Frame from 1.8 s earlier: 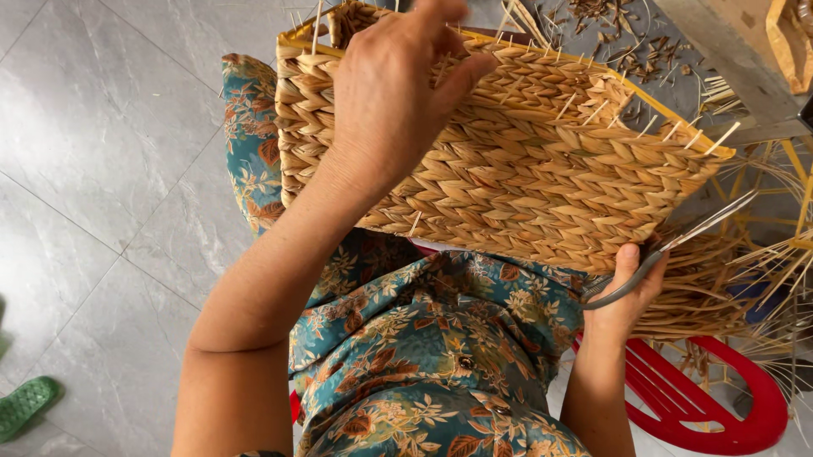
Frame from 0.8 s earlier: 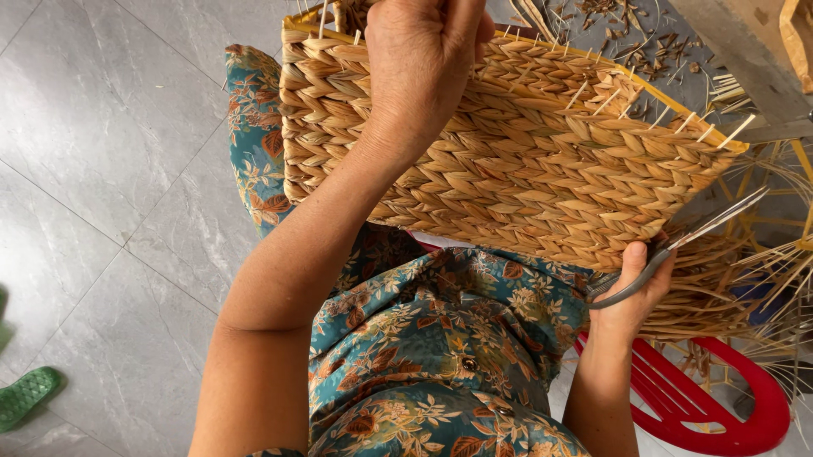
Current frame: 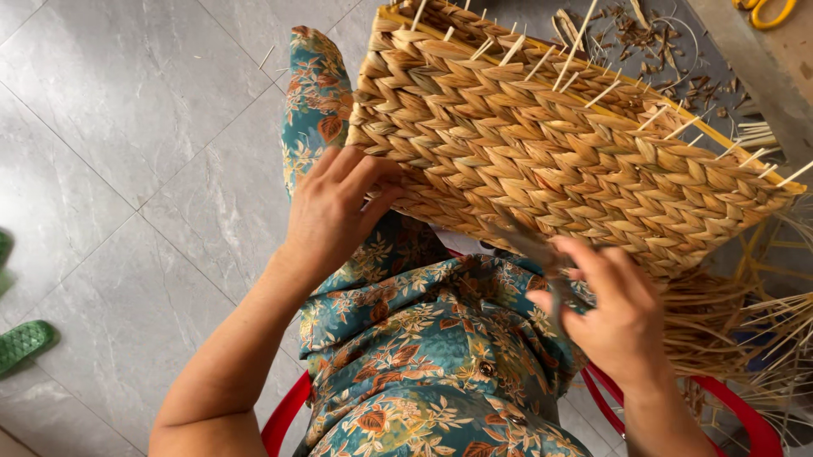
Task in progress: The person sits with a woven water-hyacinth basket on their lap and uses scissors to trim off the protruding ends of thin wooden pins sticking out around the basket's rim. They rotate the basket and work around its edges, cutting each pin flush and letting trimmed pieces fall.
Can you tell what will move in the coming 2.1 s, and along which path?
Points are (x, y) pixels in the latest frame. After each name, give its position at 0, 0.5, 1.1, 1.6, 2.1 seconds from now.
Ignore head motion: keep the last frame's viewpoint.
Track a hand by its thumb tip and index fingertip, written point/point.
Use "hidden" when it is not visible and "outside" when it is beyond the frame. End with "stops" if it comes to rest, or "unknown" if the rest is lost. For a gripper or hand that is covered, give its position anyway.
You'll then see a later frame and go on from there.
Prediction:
woven water-hyacinth basket: (559, 152) (564, 148) (557, 149) (546, 150) (501, 159)
dark grey metal scissors: (549, 264) (498, 231) (493, 231) (604, 246) outside
left hand: (401, 196)/(395, 174) (404, 184)/(395, 180) (302, 136)/(294, 127) (355, 177)/(338, 163) (404, 201)/(405, 200)
right hand: (537, 295)/(570, 239) (515, 265)/(498, 203) (507, 277)/(499, 211) (584, 289)/(611, 218) (761, 321)/outside

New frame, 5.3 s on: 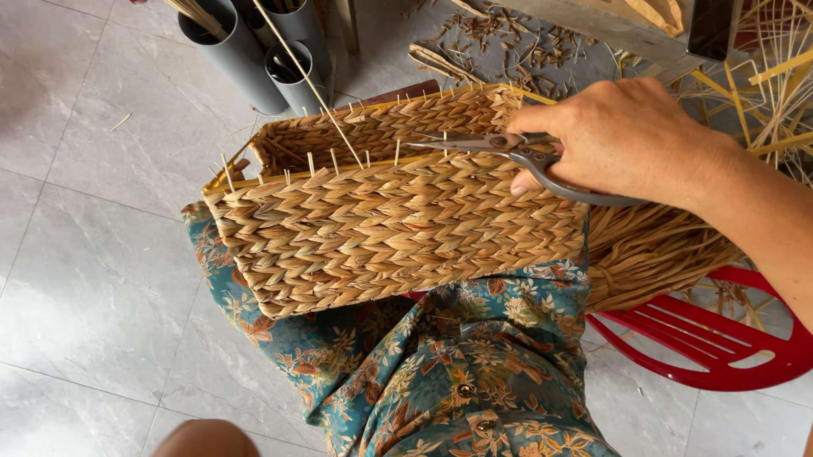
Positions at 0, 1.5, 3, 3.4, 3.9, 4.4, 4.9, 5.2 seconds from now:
woven water-hyacinth basket: (400, 209) (406, 200) (410, 197) (407, 197) (408, 200) (413, 194) (412, 197) (404, 200)
dark grey metal scissors: (518, 150) (470, 143) (437, 146) (429, 123) (386, 145) (353, 125) (334, 136) (355, 117)
right hand: (514, 197)/(513, 136) (473, 207)/(482, 127) (429, 198)/(445, 143) (434, 195)/(444, 114) (389, 203)/(396, 136) (367, 194)/(363, 116) (348, 195)/(346, 129) (364, 171)/(363, 106)

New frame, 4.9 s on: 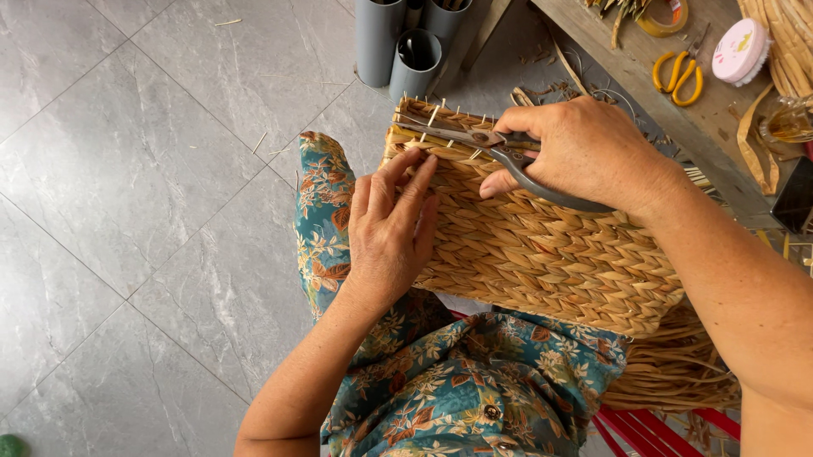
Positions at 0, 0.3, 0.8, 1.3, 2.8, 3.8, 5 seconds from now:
dark grey metal scissors: (495, 142) (530, 137) (615, 237) (570, 222) (552, 259) (484, 226) (563, 293)
left hand: (428, 200)/(430, 155) (423, 192)/(430, 159) (505, 168)/(507, 153) (482, 165)/(481, 160) (395, 110)/(399, 70) (427, 152)/(400, 148) (450, 140)/(438, 101)
right hand: (483, 200)/(502, 141) (511, 186)/(534, 130) (594, 282)/(619, 219) (552, 263)/(576, 210) (536, 262)/(551, 227) (475, 254)/(485, 203) (555, 286)/(567, 259)

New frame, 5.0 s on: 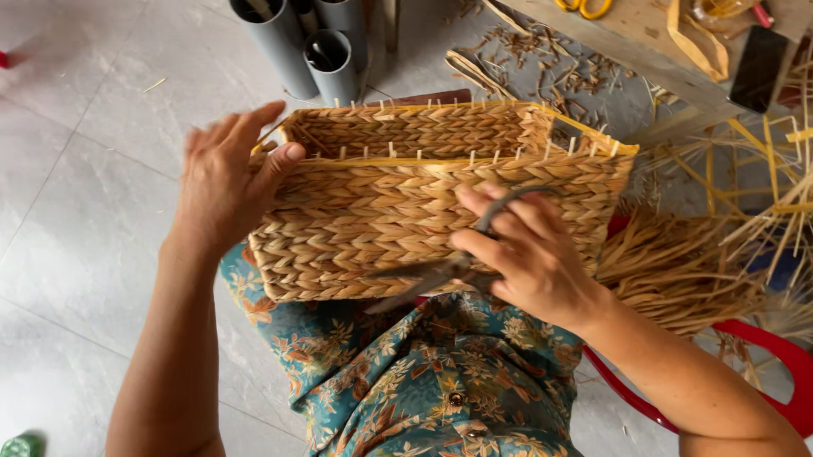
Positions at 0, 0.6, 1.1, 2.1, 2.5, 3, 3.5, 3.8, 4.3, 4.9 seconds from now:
woven water-hyacinth basket: (432, 203) (425, 206) (421, 210) (426, 199) (420, 202) (432, 190) (436, 173) (438, 154) (434, 167) (423, 194)
dark grey metal scissors: (464, 264) (505, 234) (526, 255) (545, 214) (617, 261) (623, 147) (650, 13) (656, 42) stops
yellow-handled scissors: (584, 6) (584, 6) (584, 6) (584, 6) (584, 6) (584, 6) (584, 6) (584, 6) outside (661, 254)
left hand: (307, 148)/(291, 113) (476, 173)/(447, 177) (475, 184)/(454, 175) (555, 152)/(550, 160) (563, 169)/(563, 157) (571, 176)/(561, 173) (570, 170)/(560, 172) (575, 163)/(564, 165) (571, 151)/(562, 157) (567, 151)/(553, 156)
right hand: (479, 253)/(463, 228) (502, 252)/(514, 203) (514, 258)/(533, 216) (549, 241)/(563, 188) (571, 261)/(618, 231) (610, 163)/(632, 140) (636, 26)/(671, 1) outside (576, 11)/outside (675, 293)/(652, 225)

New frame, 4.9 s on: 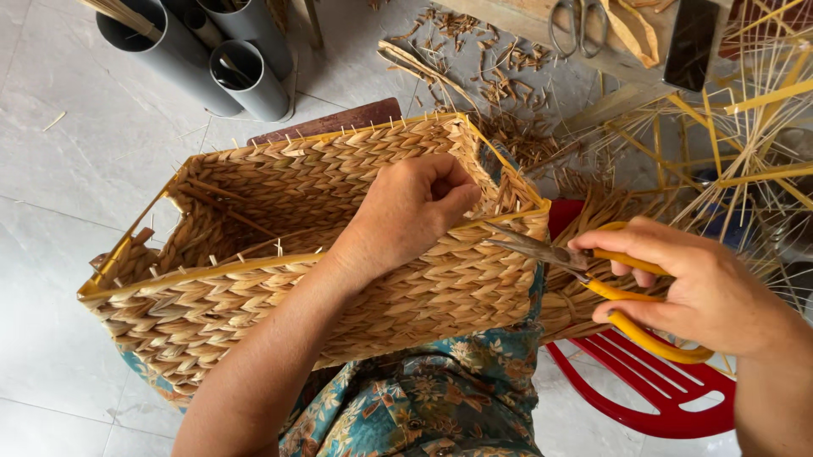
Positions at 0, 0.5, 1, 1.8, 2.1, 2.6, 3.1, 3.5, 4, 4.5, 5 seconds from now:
woven water-hyacinth basket: (330, 254) (323, 258) (320, 259) (318, 265) (317, 267) (316, 264) (317, 269) (319, 265) (318, 266) (314, 270) (323, 261)
yellow-handled scissors: (591, 270) (603, 262) (599, 254) (589, 260) (583, 256) (580, 256) (591, 267) (583, 270) (560, 266) (613, 239) (562, 247)
left hand: (474, 192)/(464, 194) (475, 202)/(462, 208) (462, 185)/(455, 192) (461, 199)/(455, 196) (473, 201)/(470, 197) (444, 166)/(455, 153) (476, 215)/(476, 203) (456, 203)/(452, 203) (459, 185)/(456, 183) (406, 234)/(409, 200) (429, 237)/(432, 213)
right hand: (604, 315)/(578, 245) (605, 305)/(594, 235) (602, 301)/(598, 234) (597, 302)/(589, 236) (592, 295)/(588, 236) (582, 290)/(580, 232) (594, 311)/(589, 243) (593, 313)/(591, 243) (561, 306)/(567, 239) (595, 282)/(598, 214) (543, 260)/(551, 235)

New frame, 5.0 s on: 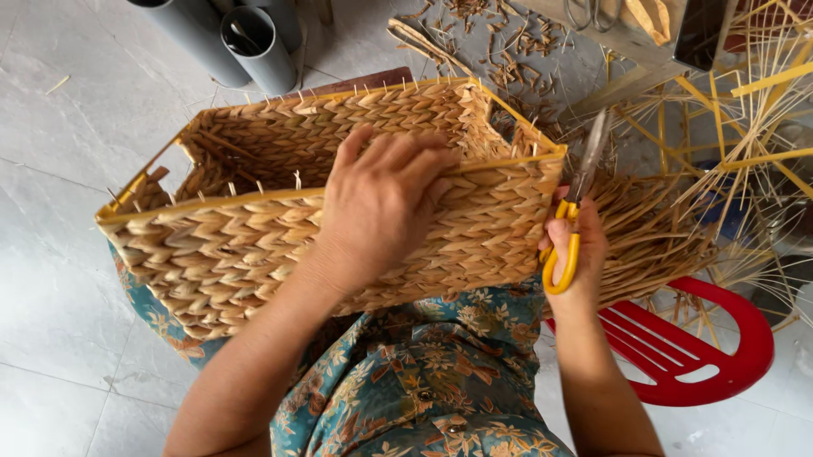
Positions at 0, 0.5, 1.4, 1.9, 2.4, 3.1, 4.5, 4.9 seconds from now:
woven water-hyacinth basket: (337, 209) (375, 201) (351, 215) (351, 223) (353, 237) (381, 208) (368, 219) (366, 217)
yellow-handled scissors: (572, 209) (562, 243) (539, 271) (571, 215) (587, 206) (655, 246) (574, 328) (570, 306)
left hand: (448, 176)/(453, 150) (52, 207)/(47, 196) (183, 269)/(213, 300) (206, 362)/(232, 366) (117, 350)/(79, 331) (172, 279)/(155, 257) (543, 268)/(534, 262) (542, 276)/(533, 269)
right hand: (553, 221)/(561, 198) (558, 214)/(557, 197) (540, 236)/(541, 219) (567, 224)/(554, 199) (548, 233)/(569, 188) (598, 256)/(637, 221) (567, 344)/(553, 318) (562, 309)/(550, 296)

